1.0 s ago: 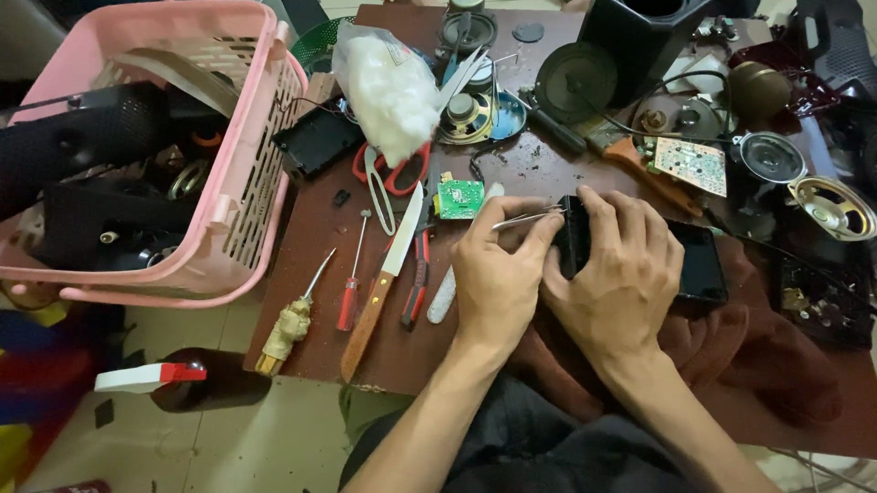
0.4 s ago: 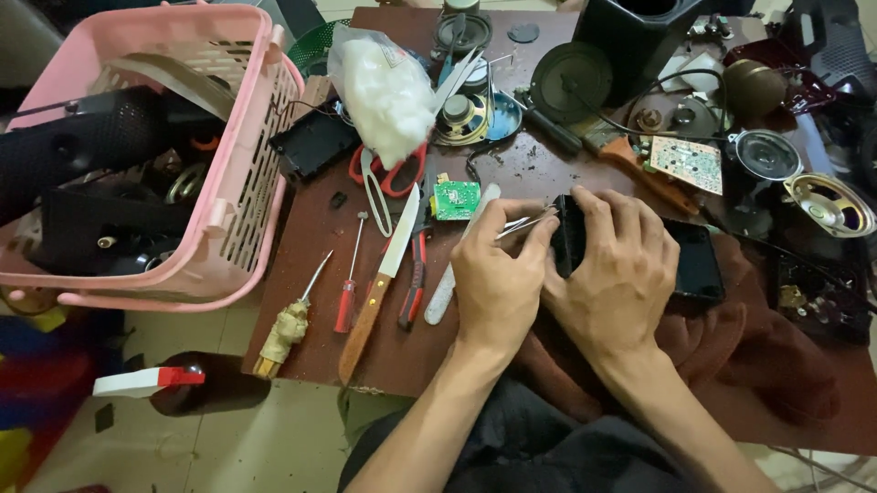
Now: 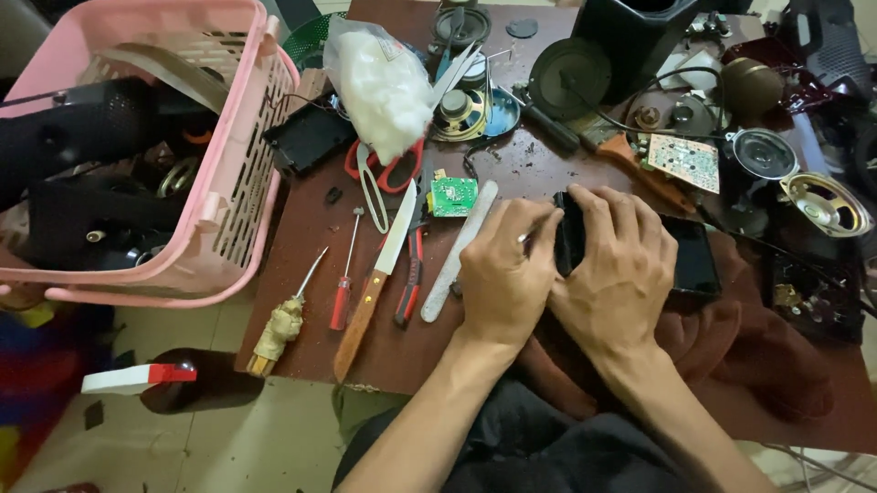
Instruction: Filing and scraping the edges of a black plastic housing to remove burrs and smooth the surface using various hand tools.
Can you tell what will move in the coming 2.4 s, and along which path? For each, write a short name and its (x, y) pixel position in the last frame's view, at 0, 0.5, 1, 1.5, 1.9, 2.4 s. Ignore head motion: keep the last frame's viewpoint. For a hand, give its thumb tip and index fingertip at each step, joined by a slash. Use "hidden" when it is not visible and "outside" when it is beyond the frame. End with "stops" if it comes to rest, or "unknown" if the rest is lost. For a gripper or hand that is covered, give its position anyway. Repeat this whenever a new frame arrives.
metal tweezers: (525, 236) (515, 217) (522, 230) (514, 213) stops
left hand: (555, 220)/(553, 213) (548, 224)/(540, 205) stops

